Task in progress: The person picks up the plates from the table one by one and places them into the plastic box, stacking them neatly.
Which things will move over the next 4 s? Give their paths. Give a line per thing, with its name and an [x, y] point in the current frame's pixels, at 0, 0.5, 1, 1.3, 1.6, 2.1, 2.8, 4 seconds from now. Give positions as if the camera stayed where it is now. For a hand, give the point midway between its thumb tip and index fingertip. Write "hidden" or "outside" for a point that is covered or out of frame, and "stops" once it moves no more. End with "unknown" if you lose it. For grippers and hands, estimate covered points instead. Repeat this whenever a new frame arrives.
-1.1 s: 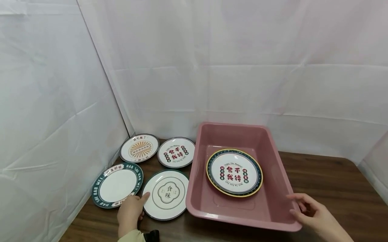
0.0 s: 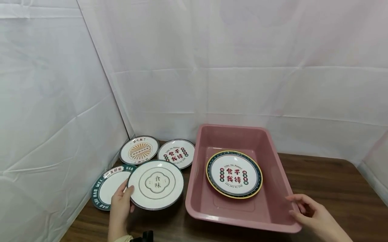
white plate with flower outline: [156, 185] [172, 173] [219, 184] [233, 192] [236, 195] [239, 157] [240, 148] [234, 171]
left hand: [135, 179] [149, 169] [191, 172] [203, 176] [207, 180] [209, 149] [215, 143] [214, 164]
right hand: [286, 202] [287, 197] [270, 186] [266, 183] [266, 183] [272, 147] [265, 140] [259, 163]

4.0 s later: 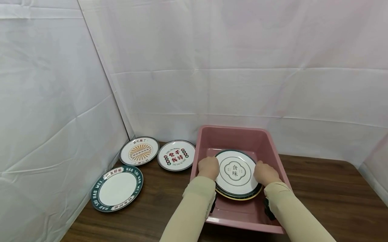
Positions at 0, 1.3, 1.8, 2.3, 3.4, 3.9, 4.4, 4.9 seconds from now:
white plate with red characters: [176, 155] [176, 155] [176, 155] [176, 155] [176, 156] [173, 158] [163, 160] [168, 161]
left hand: [215, 165] [215, 165] [220, 147] [160, 149] [165, 161] [162, 157] [151, 157] [157, 158]

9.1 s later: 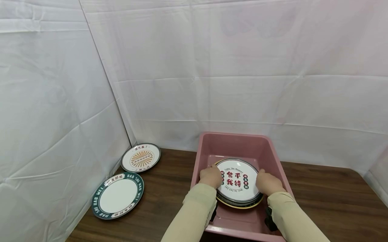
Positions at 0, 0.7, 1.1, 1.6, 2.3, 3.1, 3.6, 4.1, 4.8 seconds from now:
plate with teal lettered rim: [118, 196] [118, 196] [118, 196] [118, 196] [118, 196] [118, 196] [120, 195] [118, 196] [125, 189]
left hand: [217, 171] [217, 170] [217, 171] [217, 172] [216, 154] unknown
right hand: [262, 173] [262, 174] [261, 174] [261, 176] [260, 163] [311, 196] [295, 202] unknown

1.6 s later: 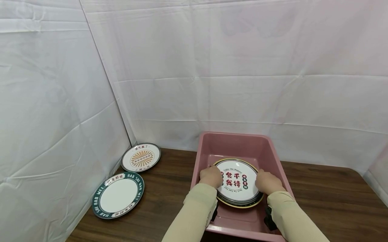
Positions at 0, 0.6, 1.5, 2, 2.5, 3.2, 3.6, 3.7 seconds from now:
plate with teal lettered rim: [118, 196] [118, 196] [118, 196] [121, 195] [118, 196] [125, 189] [171, 174] [178, 174]
left hand: [217, 171] [216, 154] unknown
right hand: [261, 175] [260, 163] [311, 195] [295, 202] unknown

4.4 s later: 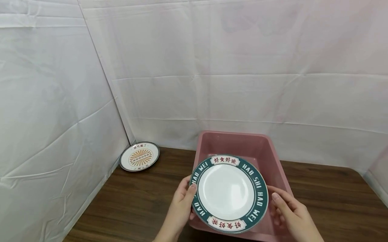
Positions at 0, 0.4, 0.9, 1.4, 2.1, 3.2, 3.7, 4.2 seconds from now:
plate with teal lettered rim: hidden [236, 199] [240, 193] [241, 155] [238, 147] [237, 176] stops

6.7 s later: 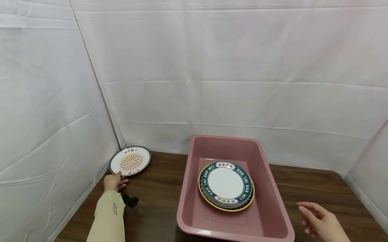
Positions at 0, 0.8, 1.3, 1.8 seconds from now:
plate with orange sunburst: [130, 161] [132, 164] [150, 158] [184, 164]
left hand: [124, 172] [124, 169] [137, 164] [167, 167]
right hand: [295, 202] [295, 204] [294, 200] [286, 195]

